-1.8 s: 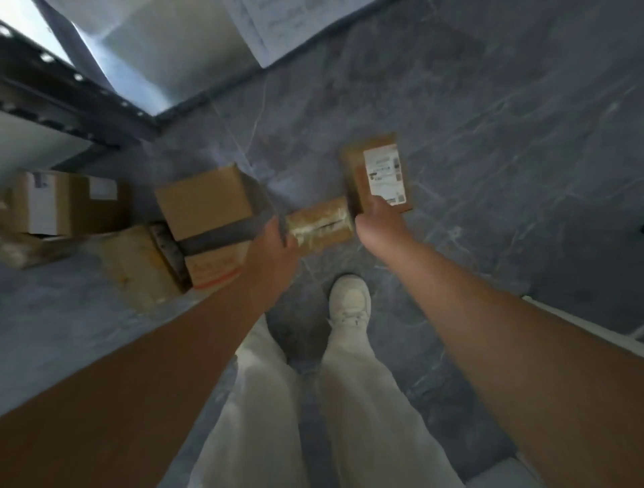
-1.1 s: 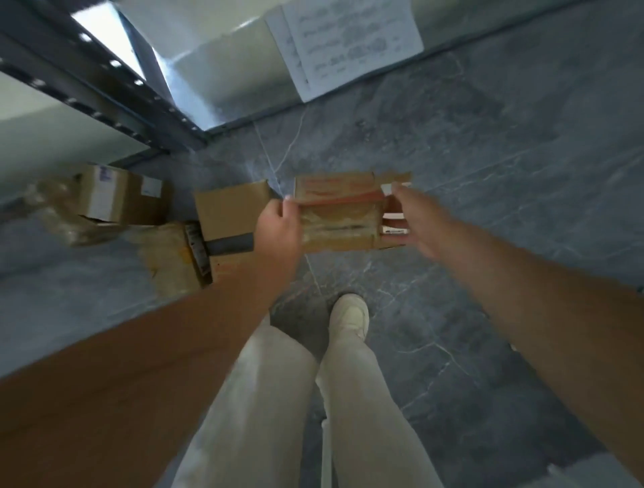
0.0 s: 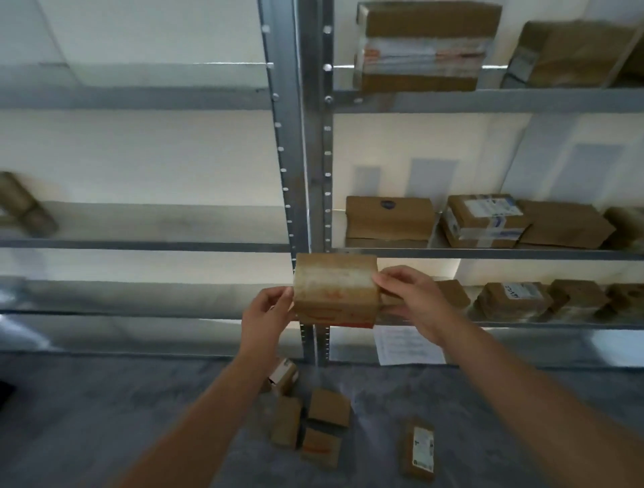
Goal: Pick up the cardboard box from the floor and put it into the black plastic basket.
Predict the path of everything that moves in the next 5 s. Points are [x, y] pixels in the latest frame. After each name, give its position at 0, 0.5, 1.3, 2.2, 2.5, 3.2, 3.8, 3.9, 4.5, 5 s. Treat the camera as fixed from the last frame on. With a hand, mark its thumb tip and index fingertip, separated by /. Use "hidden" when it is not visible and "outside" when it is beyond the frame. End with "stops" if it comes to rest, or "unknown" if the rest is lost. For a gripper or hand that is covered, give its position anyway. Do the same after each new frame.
small cardboard box with red stripe: [336, 290] [151, 314] outside outside outside outside outside outside outside outside
left hand: [291, 293]/[294, 292] [141, 342]/[147, 335] outside outside outside outside outside outside outside outside
right hand: [374, 278]/[375, 281] [199, 295]/[200, 262] outside outside outside outside outside outside outside outside

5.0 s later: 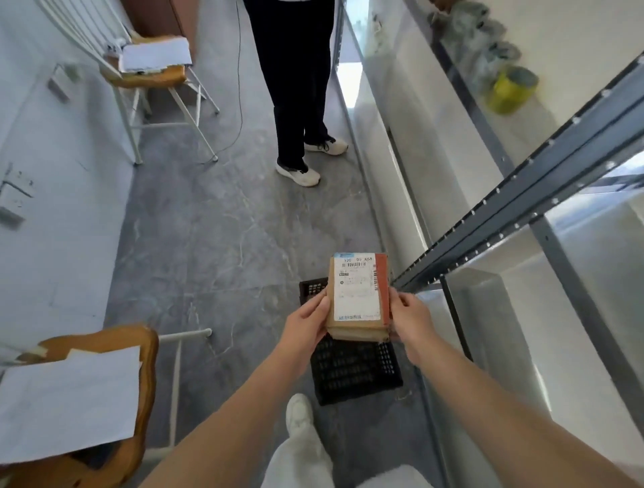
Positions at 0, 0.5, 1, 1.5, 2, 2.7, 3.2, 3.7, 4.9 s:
small cardboard box with red stripe: [359, 296] [352, 344] [337, 341] [327, 342] [346, 317] hidden hidden hidden hidden
left hand: [331, 301]/[334, 289] [334, 354]/[335, 342] [328, 343]/[323, 337] [332, 346]/[325, 342] [351, 268]/[350, 263] outside [618, 72]/outside outside unknown
right hand: [391, 287]/[382, 296] [368, 343]/[365, 338] [344, 354]/[340, 339] [330, 348]/[335, 345] [381, 281]/[382, 256] outside outside unknown

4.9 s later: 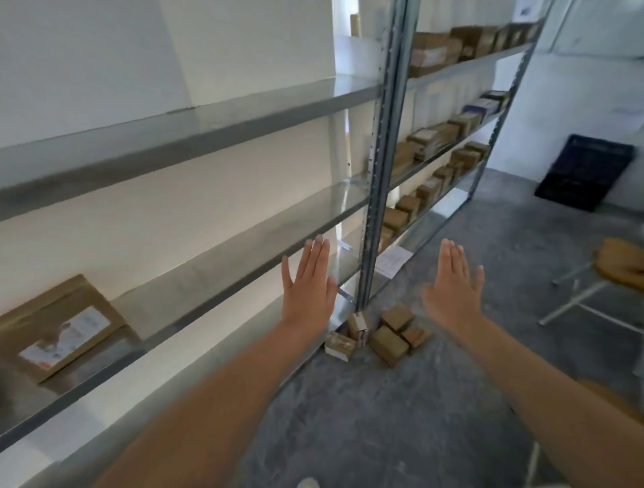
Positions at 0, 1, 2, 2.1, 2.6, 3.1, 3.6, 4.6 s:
left hand: [329, 274]/[322, 240] [407, 232]/[408, 207] [525, 206]/[525, 186] [522, 201]/[522, 180] [506, 169]/[502, 158] [488, 173]/[485, 160] [482, 197]/[474, 191] [441, 285]/[439, 284]
right hand: [430, 283]/[450, 241] [492, 262]/[519, 236] [581, 240]/[602, 219] [577, 229]/[596, 208] [550, 184]/[568, 166] [525, 179]/[538, 166] [521, 202]/[525, 198] [464, 298]/[462, 295]

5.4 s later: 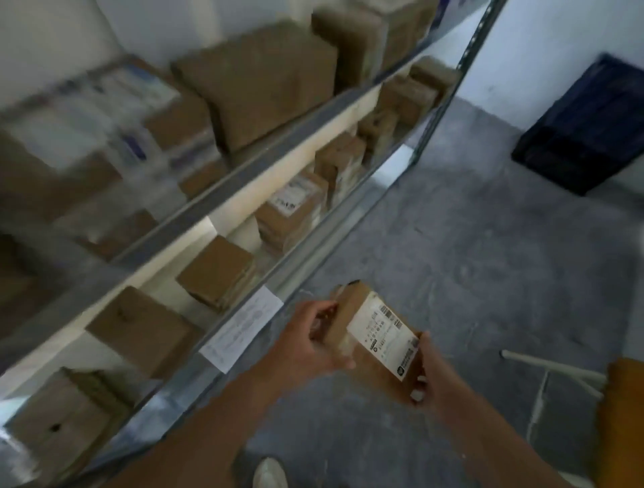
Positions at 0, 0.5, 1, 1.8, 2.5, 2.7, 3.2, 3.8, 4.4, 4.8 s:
brown cardboard box with white shipping label: [374, 340] [288, 378] hidden hidden hidden hidden hidden hidden hidden hidden
right hand: [419, 334]/[399, 361] [414, 311]/[346, 331] unknown

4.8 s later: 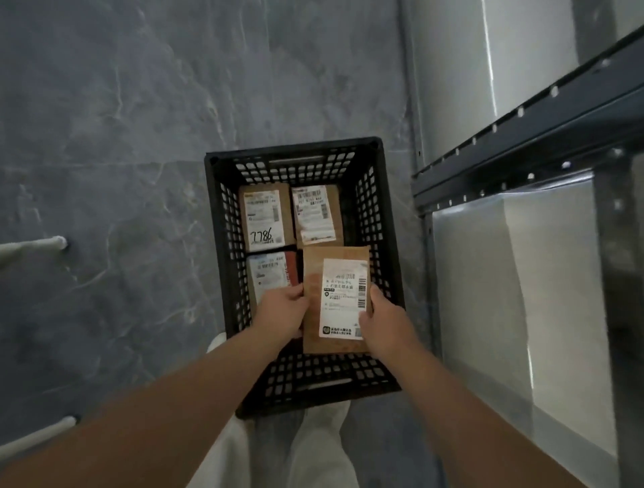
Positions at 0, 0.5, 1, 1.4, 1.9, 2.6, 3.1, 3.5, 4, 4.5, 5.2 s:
brown cardboard box with white shipping label: [336, 299] [333, 286] [326, 280] [328, 292] stops
left hand: [305, 299]/[315, 285] [319, 316]/[297, 279] [330, 309]/[318, 263] unknown
right hand: [366, 310]/[369, 280] [350, 304]/[364, 271] [352, 295]/[353, 260] unknown

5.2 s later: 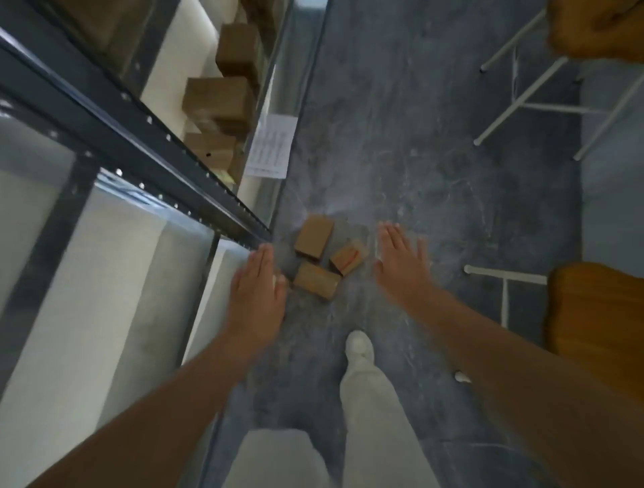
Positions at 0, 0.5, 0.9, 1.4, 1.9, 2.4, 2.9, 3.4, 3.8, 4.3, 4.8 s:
cardboard box with yellow tape: [317, 281] [317, 281] [320, 283] [331, 219] [314, 55] [190, 138] outside outside hidden hidden hidden
left hand: [278, 278]/[267, 248] [301, 286]/[294, 275] [309, 272]/[304, 268] [296, 210]/[293, 201] [272, 71]/[231, 37] [184, 157]/[58, 147] outside unknown
right hand: [378, 259]/[383, 223] [340, 295]/[344, 296] [334, 279]/[339, 287] [366, 200]/[366, 212] [378, 11]/[381, 35] outside/[227, 10] outside unknown

